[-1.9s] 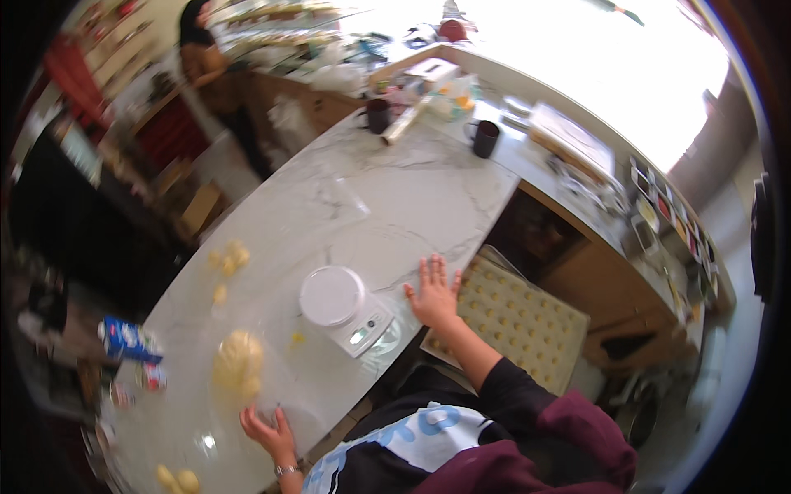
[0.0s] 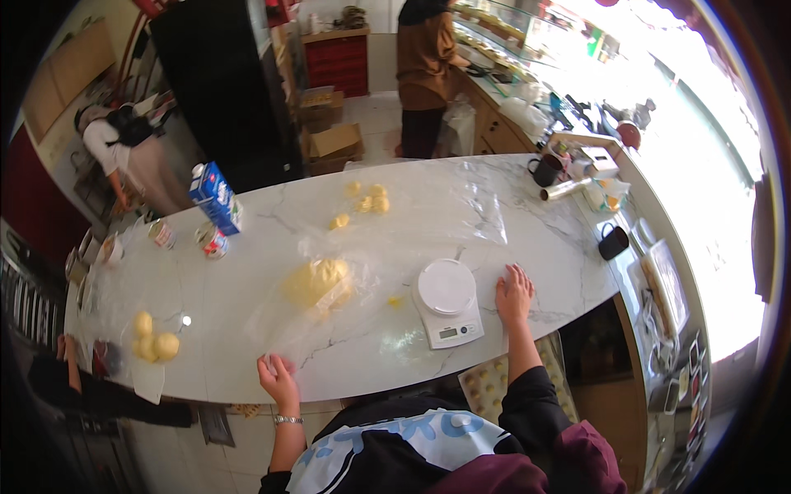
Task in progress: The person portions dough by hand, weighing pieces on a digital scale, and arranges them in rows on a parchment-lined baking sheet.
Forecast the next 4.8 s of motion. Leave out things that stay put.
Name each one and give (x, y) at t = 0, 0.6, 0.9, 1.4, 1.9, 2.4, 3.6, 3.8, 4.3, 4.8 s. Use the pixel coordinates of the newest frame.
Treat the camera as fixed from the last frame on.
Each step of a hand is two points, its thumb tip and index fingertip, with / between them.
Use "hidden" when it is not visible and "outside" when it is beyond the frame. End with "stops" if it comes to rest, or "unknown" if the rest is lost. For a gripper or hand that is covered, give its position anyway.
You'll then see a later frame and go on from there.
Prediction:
white digital kitchen scale: (447, 301) (442, 301) (444, 296) (464, 293) (477, 292) (446, 309) (441, 314) stops
white plastic dough scraper: (402, 336) (402, 336) (408, 338) (418, 340) (429, 343) (377, 382) (518, 323) (491, 354) (478, 356) (482, 355)
left hand: (274, 356)/(274, 355) (318, 358)/(307, 349) (413, 344)/(412, 314) (436, 334)/(430, 299) (431, 385)/(429, 358) (379, 391)/(386, 378) outside outside outside outside
right hand: (502, 280)/(509, 268) (462, 308)/(482, 287) (429, 342)/(440, 318) (468, 329)/(472, 315) (468, 315)/(492, 296) (475, 325)/(487, 308) (516, 304)/(506, 305) (485, 327)/(492, 322) (466, 338)/(484, 327) (464, 340)/(482, 328)

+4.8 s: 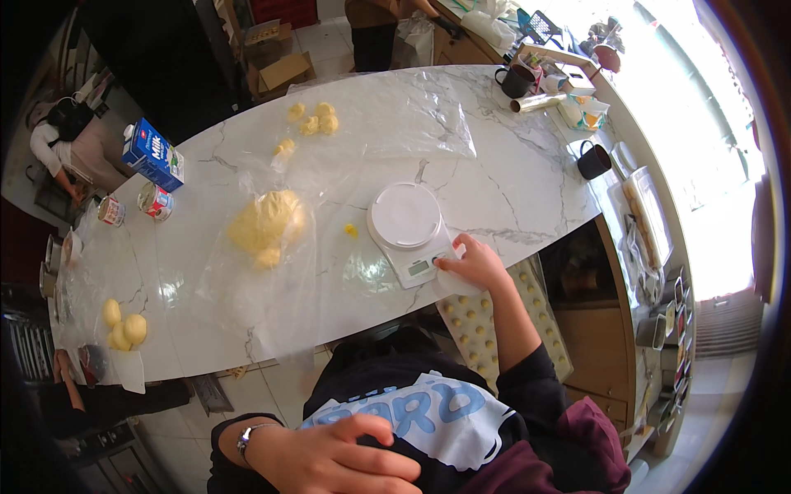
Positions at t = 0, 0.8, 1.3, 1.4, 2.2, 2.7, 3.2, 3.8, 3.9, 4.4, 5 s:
white plastic dough scraper: (459, 278) (424, 242) (421, 235) (428, 244) (439, 326) (345, 283) (310, 276) (357, 275) (365, 274) (406, 272) (342, 263)
clear plastic sheet: (267, 257) (267, 257) (267, 257) (267, 257) (271, 268) (247, 270) (237, 184) (237, 224) stops
small piece of yellow dough: hidden hidden hidden hidden hidden hidden hidden hidden hidden (318, 290) (343, 289)
left hand: outside (309, 364)/(281, 326) (283, 360)/(274, 341) (280, 358)/(272, 339) (252, 334)/(224, 298) (179, 266)/(187, 274) (184, 175)/(196, 156) (294, 282)/(285, 269) (295, 281)/(285, 267) (331, 299)/(326, 283) (350, 301)/(343, 286)
right hand: (437, 265)/(456, 250) (391, 213)/(420, 191) (394, 221)/(410, 181) (404, 229)/(420, 190) (414, 289)/(414, 285) (307, 253)/(307, 284) (285, 276)/(291, 274) (275, 259)/(267, 247) (286, 261)/(278, 250) (408, 272)/(408, 268) (348, 276)/(356, 268)

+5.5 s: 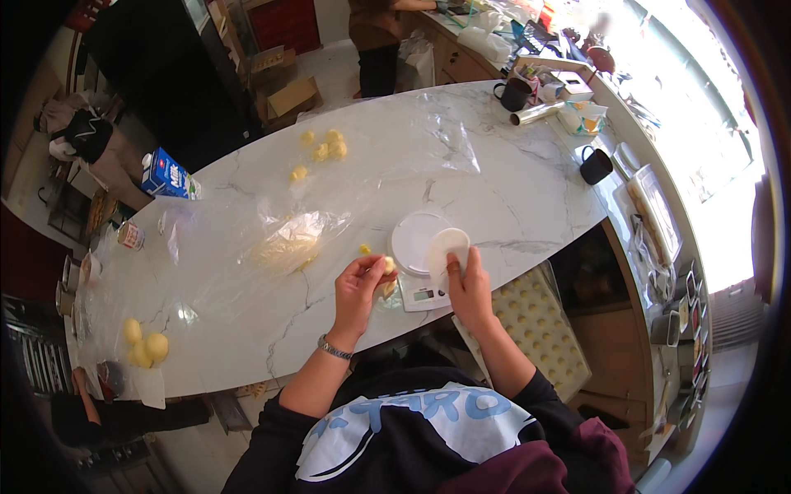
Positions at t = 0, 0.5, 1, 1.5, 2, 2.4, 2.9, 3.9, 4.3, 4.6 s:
white plastic dough scraper: (446, 256) (485, 266) (478, 262) (501, 259) (480, 251) (387, 288) (386, 309) (497, 276) (479, 274) (470, 273)
small piece of yellow dough: (388, 289) (388, 289) (388, 289) (374, 291) (371, 297) stops
small ball of yellow dough: (388, 264) (350, 295) (425, 245) stops
left hand: (381, 266)/(383, 258) (358, 301)/(350, 285) (393, 266)/(393, 243) (375, 307)/(370, 290) (404, 286)/(391, 267) (373, 320)/(358, 310) (380, 323)/(376, 318) (399, 230)/(404, 227) (431, 265)/(438, 239) (404, 270)/(389, 255)
right hand: (448, 261)/(458, 257) (488, 265)/(492, 267) (483, 261)/(484, 263) (506, 258)/(506, 260) (484, 251)/(486, 250) (393, 294)/(405, 286) (394, 318)/(403, 307) (498, 277)/(498, 279) (484, 275)/(485, 274) (474, 275)/(477, 276)

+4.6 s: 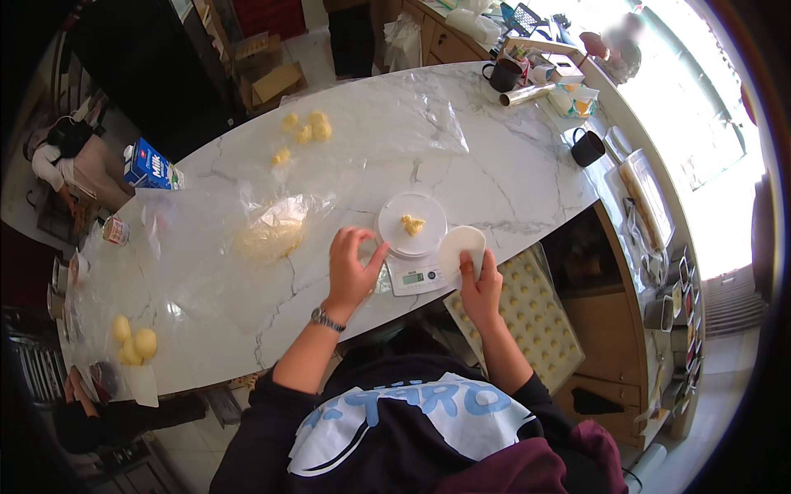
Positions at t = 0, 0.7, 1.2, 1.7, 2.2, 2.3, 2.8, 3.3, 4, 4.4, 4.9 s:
white plastic dough scraper: (461, 254) (342, 290) (428, 261) (472, 259) (466, 255) (469, 254) (477, 231) stops
small piece of yellow dough: (358, 286) (355, 284) (356, 288) (357, 292) (357, 292) (357, 292) (357, 292) (357, 292) (275, 322) stops
small ball of yellow dough: (414, 226) (414, 226) (414, 226) (414, 226) (387, 223) (381, 223) (345, 267) (375, 273) hidden hidden hidden
left hand: (392, 252)/(377, 237) (353, 311)/(348, 306) (378, 256)/(372, 252) (393, 218)/(397, 211) (398, 227)/(403, 221) (377, 230)/(379, 223) (326, 265)/(335, 259) (357, 290)/(349, 271) (277, 331)/(271, 324) stops
right hand: (465, 257)/(468, 257) (352, 303)/(356, 292) (428, 270)/(436, 264) (474, 264)/(478, 265) (468, 260)/(472, 259) (471, 260)/(474, 259) (478, 224)/(492, 216) (380, 270)/(373, 257) (342, 324)/(329, 327) (348, 307)/(339, 309) (345, 285)/(338, 286)

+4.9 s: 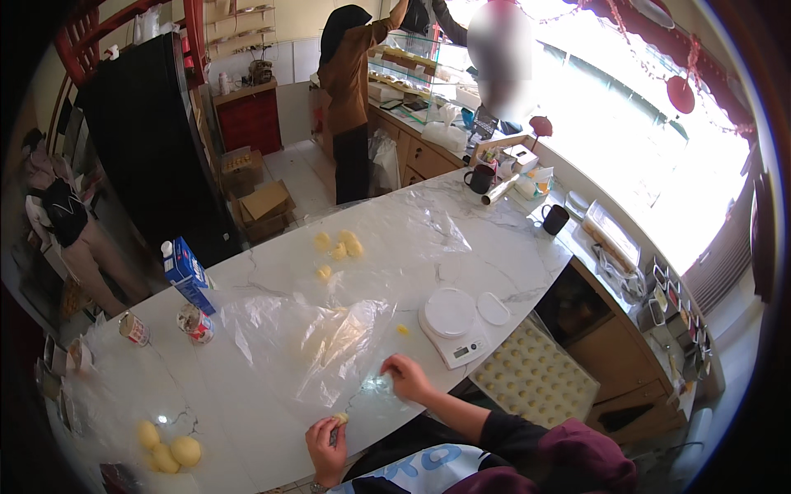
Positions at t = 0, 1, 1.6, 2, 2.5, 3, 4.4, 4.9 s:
small piece of yellow dough: (340, 419) hidden (342, 419) (341, 423) (396, 384) stops
small ball of yellow dough: hidden hidden hidden hidden (445, 408) (568, 424) hidden hidden
right hand: (392, 377)/(387, 379) (408, 375)/(403, 372) (400, 377)/(399, 359) (391, 389)/(389, 376) (443, 415)/(443, 399) (564, 424)/(568, 422) (564, 442)/(556, 446) (572, 440)/(560, 447)

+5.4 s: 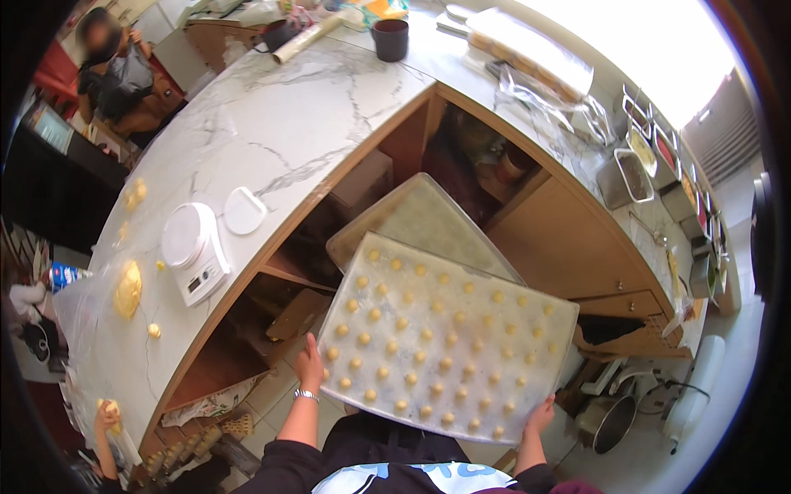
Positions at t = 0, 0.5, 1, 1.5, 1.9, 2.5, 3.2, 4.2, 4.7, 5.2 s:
lined baking sheet with rows of dough balls: (445, 340) (408, 387) (402, 410) (393, 438) (347, 442) (332, 425) (316, 418) (274, 385) (248, 393) (251, 389)
left hand: (311, 334)/(318, 354) (292, 423)/(311, 423) outside/(397, 490) (478, 491)/(475, 470) (472, 469)/(469, 443) (457, 450)/(453, 427) (426, 424)/(413, 409) (288, 386)/(297, 369) (254, 359)/(255, 336) (257, 356)/(258, 339)
right hand: (551, 394)/(538, 399) (563, 382)/(554, 381) (489, 276)/(485, 279) (341, 307)/(351, 298) (264, 340)/(277, 328) (243, 328)/(246, 313) (261, 337)/(251, 327) (342, 262)/(340, 259) (386, 262)/(383, 257) (450, 259)/(452, 258)

